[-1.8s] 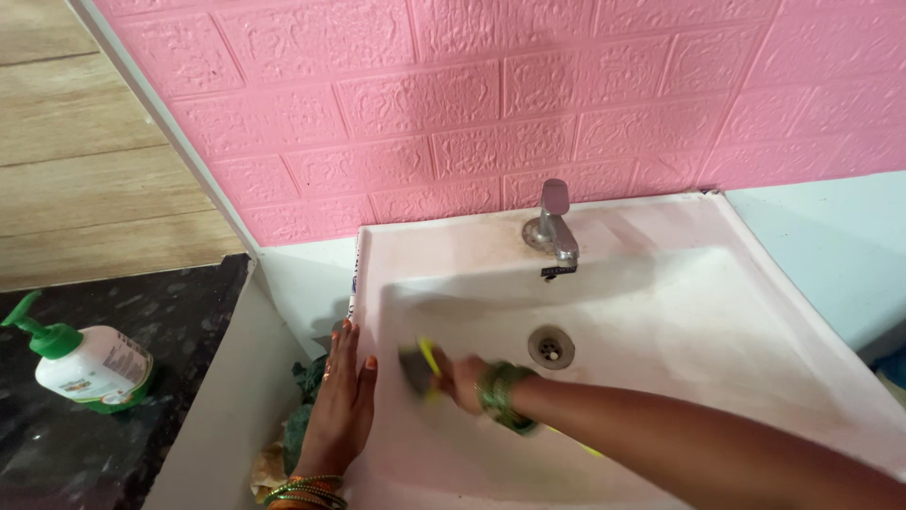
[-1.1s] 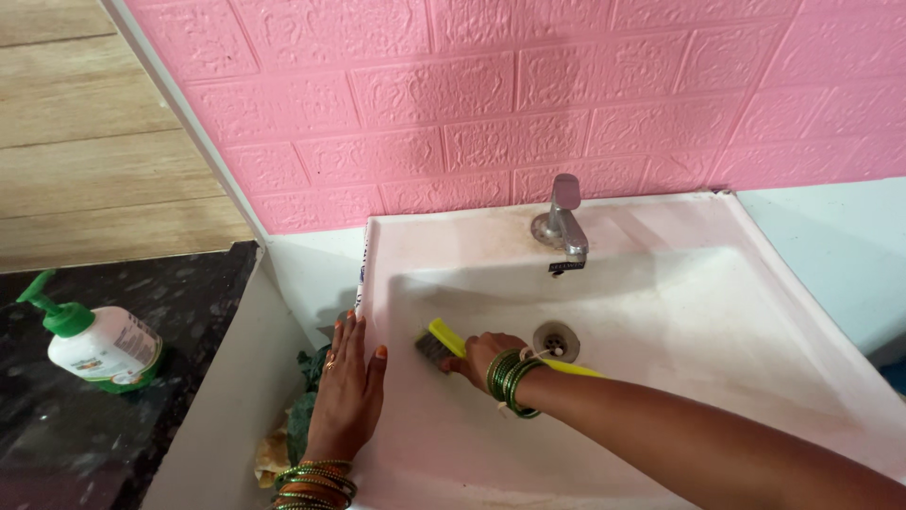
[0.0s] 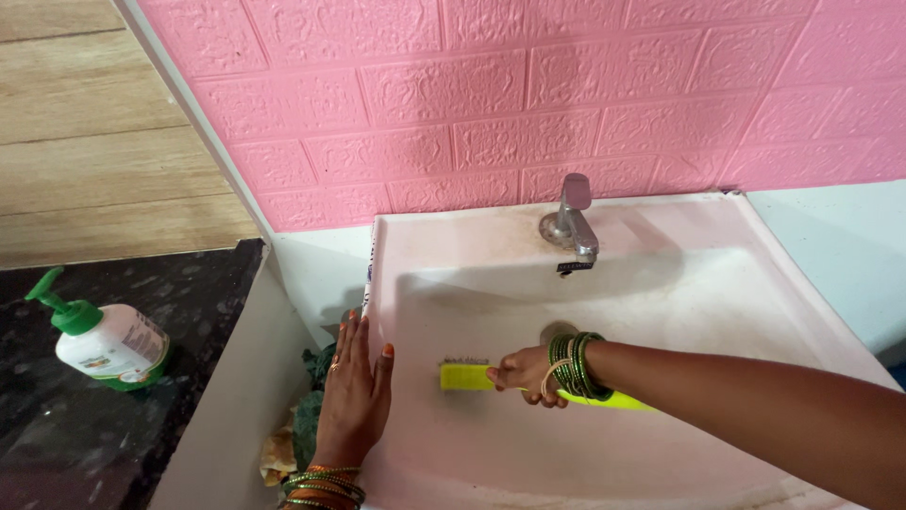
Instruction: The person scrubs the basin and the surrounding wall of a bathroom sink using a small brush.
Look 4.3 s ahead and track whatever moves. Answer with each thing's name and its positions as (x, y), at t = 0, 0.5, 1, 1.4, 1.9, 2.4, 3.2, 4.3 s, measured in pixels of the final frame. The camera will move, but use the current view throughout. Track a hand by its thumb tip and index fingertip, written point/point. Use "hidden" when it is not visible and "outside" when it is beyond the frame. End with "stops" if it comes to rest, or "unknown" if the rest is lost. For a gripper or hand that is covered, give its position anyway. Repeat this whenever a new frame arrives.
yellow scrub brush: (483, 377) (479, 350) (453, 329) (520, 387) (468, 418) (487, 371) (512, 356) (484, 332)
right hand: (486, 381)/(504, 399) (481, 354)/(521, 377) (457, 337)/(481, 362) (458, 364)/(495, 382) (472, 413)/(529, 418) (485, 371)/(527, 409) (511, 371)/(530, 375) (498, 355)/(484, 328)

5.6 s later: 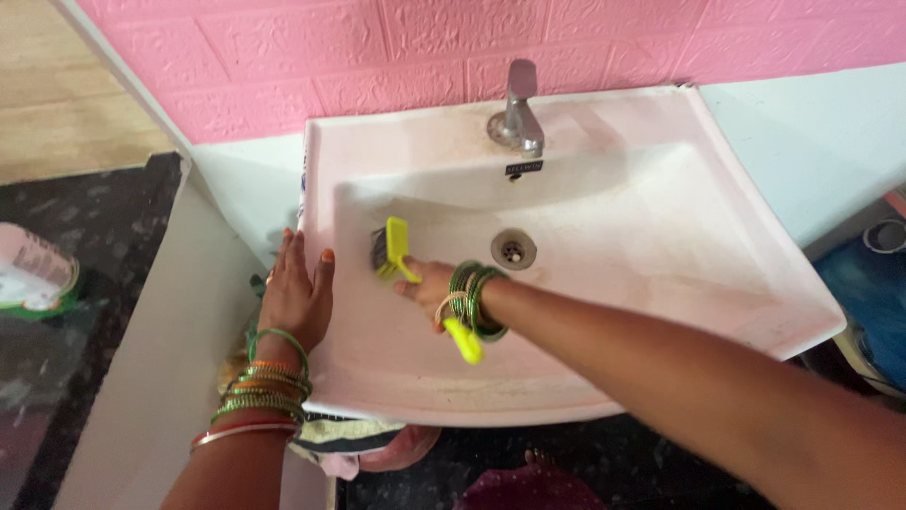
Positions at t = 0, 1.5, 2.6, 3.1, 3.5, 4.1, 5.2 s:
yellow scrub brush: (401, 261) (458, 281) (519, 268) (466, 324) (638, 255) (616, 313) (581, 302)
left hand: (326, 257)/(295, 234) (332, 257)/(297, 232) (332, 258)/(298, 232) (329, 261)/(294, 236) (327, 259)/(293, 235) (304, 256)/(264, 237) (487, 213)/(427, 204)
right hand: (399, 293)/(403, 263) (487, 309)/(465, 283) (554, 298)/(534, 269) (497, 355)/(477, 319) (583, 332)/(561, 298) (668, 329)/(639, 300) (630, 307)/(582, 290)

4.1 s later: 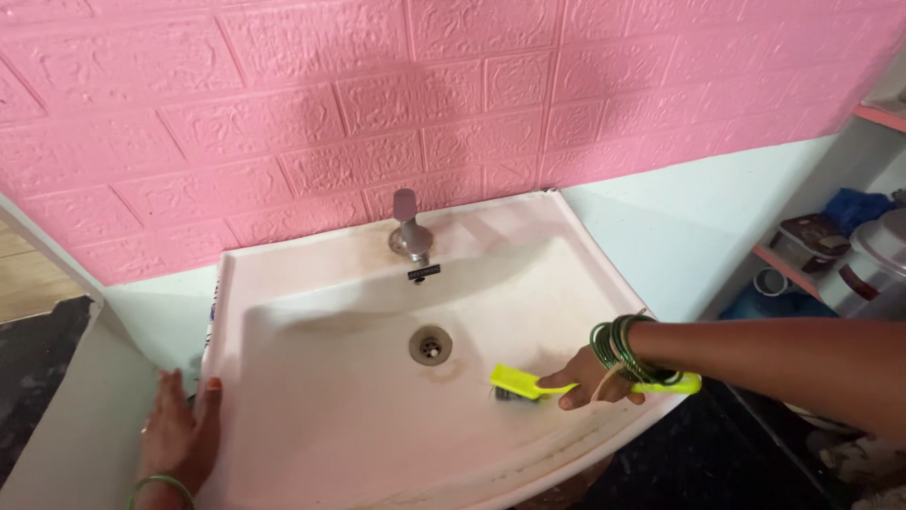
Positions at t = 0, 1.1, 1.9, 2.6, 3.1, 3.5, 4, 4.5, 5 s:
yellow scrub brush: (534, 388) (498, 383) (520, 362) (551, 345) (594, 364) (520, 357) (586, 350) (395, 408) (326, 409)
left hand: (216, 383)/(175, 370) (387, 317)/(333, 315) (402, 305)/(351, 310) (418, 310)/(368, 311) (426, 312)/(376, 310) (428, 312)/(378, 309) (405, 313)/(354, 314) (303, 338)/(255, 329) (246, 367)/(186, 364)
right hand: (578, 396)/(554, 371) (542, 381)/(501, 370) (551, 391)/(510, 374) (608, 386)/(569, 374) (660, 375)/(598, 366) (576, 373)/(533, 364) (632, 353)/(583, 344) (431, 434)/(402, 399) (310, 437)/(326, 414)

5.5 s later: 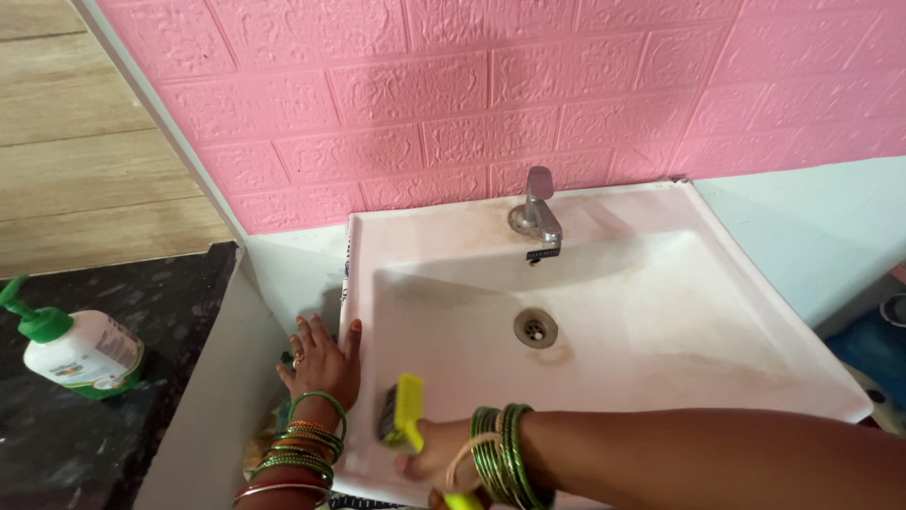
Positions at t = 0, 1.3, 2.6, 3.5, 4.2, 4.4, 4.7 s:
yellow scrub brush: (409, 422) (361, 454) (390, 479) (383, 427) (640, 416) (570, 475) (687, 450)
left hand: (355, 323)/(310, 316) (267, 368)/(277, 376) (257, 347)/(266, 351) (266, 296)/(274, 309) (380, 378)/(338, 382) (413, 387)/(363, 386) (392, 389)/(345, 392)
right hand: (387, 449)/(418, 437) (416, 501)/(381, 447) outside/(416, 466) (392, 429)/(415, 442) (690, 456)/(631, 400) outside/(566, 451) (751, 482)/(684, 435)

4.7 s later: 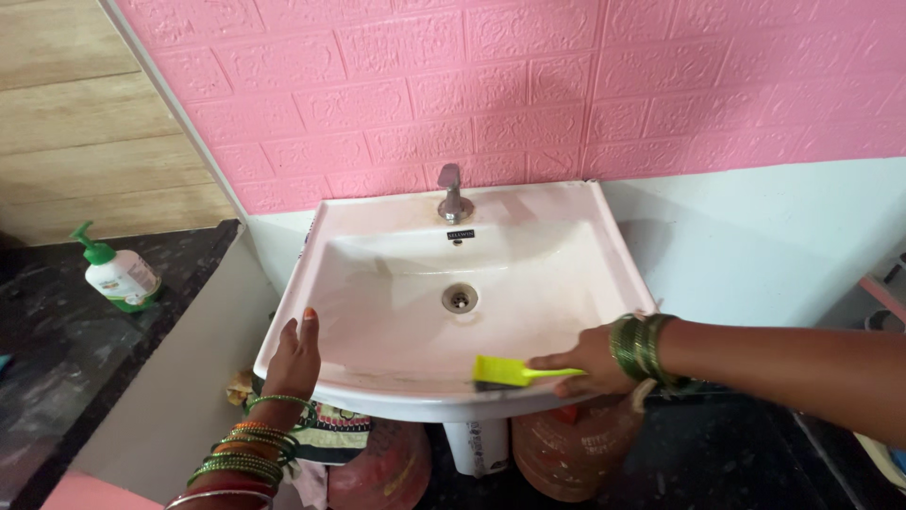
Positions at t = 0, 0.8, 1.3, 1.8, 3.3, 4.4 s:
yellow scrub brush: (524, 374) (332, 358) (534, 361) (426, 398) (304, 370) (392, 381)
left hand: (311, 313)/(291, 323) (284, 283)/(278, 287) (297, 277)/(292, 278) (316, 270)/(311, 269) (311, 273)/(307, 273) (340, 326)/(319, 321)
right hand: (559, 395)/(531, 368) (359, 390)/(346, 354) (540, 375)/(546, 357) (462, 426)/(443, 385) (325, 401)/(311, 367) (414, 412)/(391, 375)

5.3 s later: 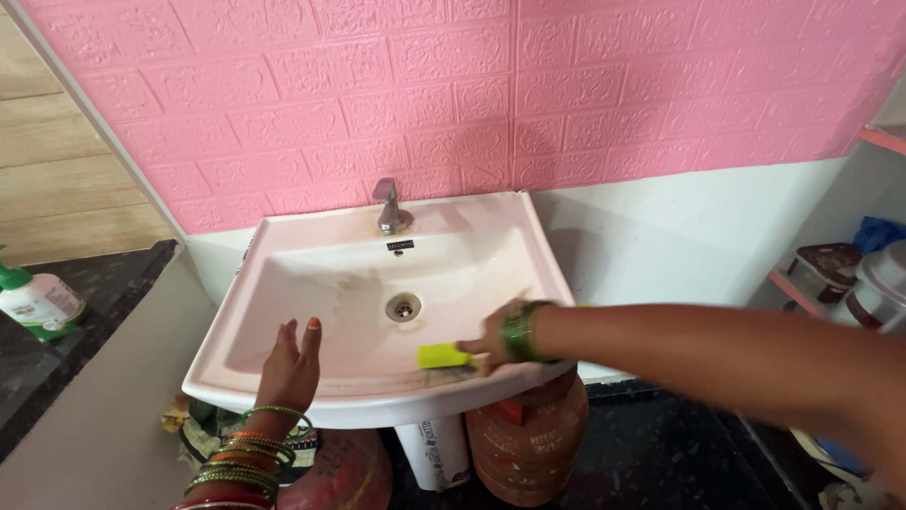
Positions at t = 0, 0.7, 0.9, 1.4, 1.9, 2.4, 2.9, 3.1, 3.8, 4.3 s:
yellow scrub brush: (462, 354) (540, 344) (423, 376) (376, 386) (505, 352) (471, 386) (510, 360) (482, 360) (468, 375) (462, 373)
left hand: (316, 322)/(292, 321) (307, 316)/(284, 317) (316, 319)/(294, 320) (320, 322)/(294, 323) (384, 322)/(352, 310) (417, 366)/(395, 343) (412, 370)/(388, 350) (414, 366)/(389, 347) (409, 360)/(383, 343) (402, 352)/(382, 334)
right hand: (480, 369)/(462, 356) (572, 357)/(539, 339) (451, 402)/(427, 372) (415, 434)/(374, 377) (522, 375)/(528, 370) (483, 414)/(503, 436) (521, 389)/(543, 413) (495, 382)/(523, 406) (482, 398)/(511, 423) (468, 396)/(499, 426)

